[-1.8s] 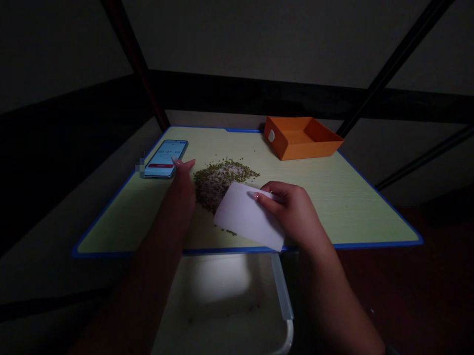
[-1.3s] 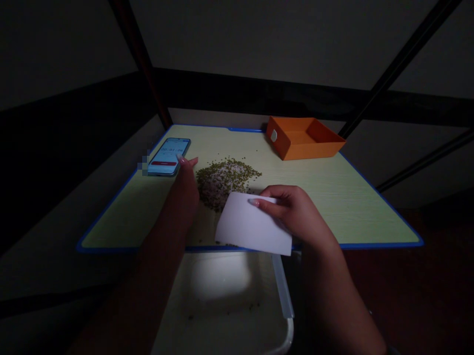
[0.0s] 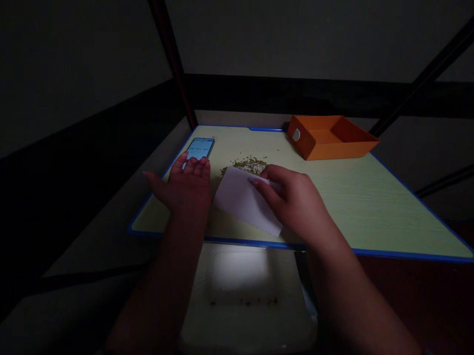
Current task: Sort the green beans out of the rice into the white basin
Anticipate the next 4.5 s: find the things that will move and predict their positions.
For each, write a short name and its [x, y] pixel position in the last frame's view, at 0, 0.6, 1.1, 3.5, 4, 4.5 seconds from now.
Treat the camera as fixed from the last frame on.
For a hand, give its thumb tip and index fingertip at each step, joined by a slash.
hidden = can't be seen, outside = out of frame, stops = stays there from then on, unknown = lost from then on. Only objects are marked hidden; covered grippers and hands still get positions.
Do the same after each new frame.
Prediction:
white paper card: [246, 200] [231, 204] [210, 184] [313, 178] [313, 183] [319, 190]
left hand: [138, 173]/[183, 153] [88, 195]/[172, 154] [100, 194]/[177, 156] unknown
right hand: [254, 180]/[260, 192] [251, 194]/[234, 191] [211, 196]/[210, 185] [332, 172]/[328, 170] [330, 174]/[325, 171] [339, 181]/[332, 176]

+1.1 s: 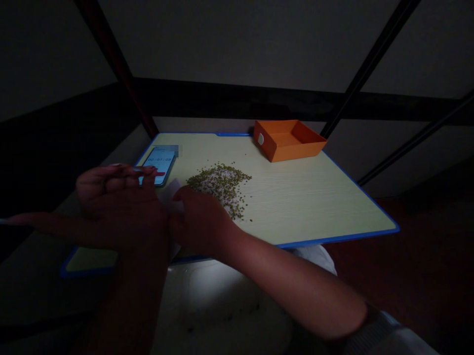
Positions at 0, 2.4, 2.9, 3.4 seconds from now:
white paper card: [171, 202] [276, 183] [277, 187] [282, 193]
right hand: [172, 216]/[172, 202] [291, 175]/[287, 173] [290, 177]/[285, 175] [297, 183]/[292, 179]

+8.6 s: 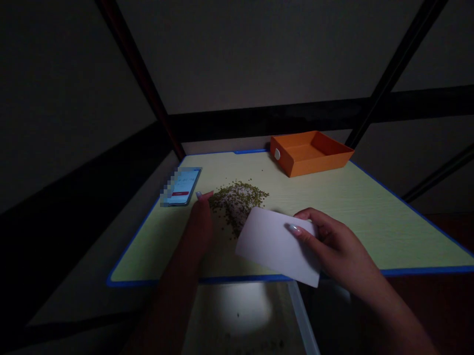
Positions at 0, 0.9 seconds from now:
white paper card: [278, 245] [306, 204]
right hand: [291, 226]/[291, 231] [328, 199]/[326, 202]

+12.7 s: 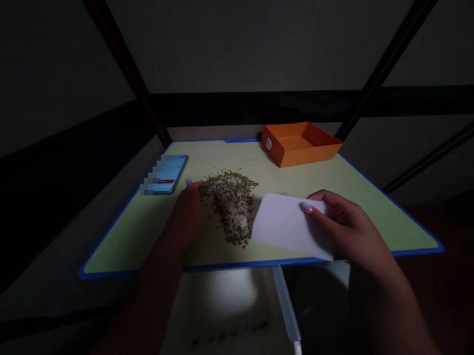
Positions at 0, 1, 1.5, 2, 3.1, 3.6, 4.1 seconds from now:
white paper card: [292, 225] [282, 218] [275, 212] [281, 212] [271, 206] [269, 213] [270, 219]
right hand: [302, 206]/[306, 212] [296, 197]/[299, 205] [291, 192]/[296, 199] [299, 192]/[298, 199] [289, 190]/[287, 195] [288, 195]/[285, 201] [292, 202]/[285, 208]

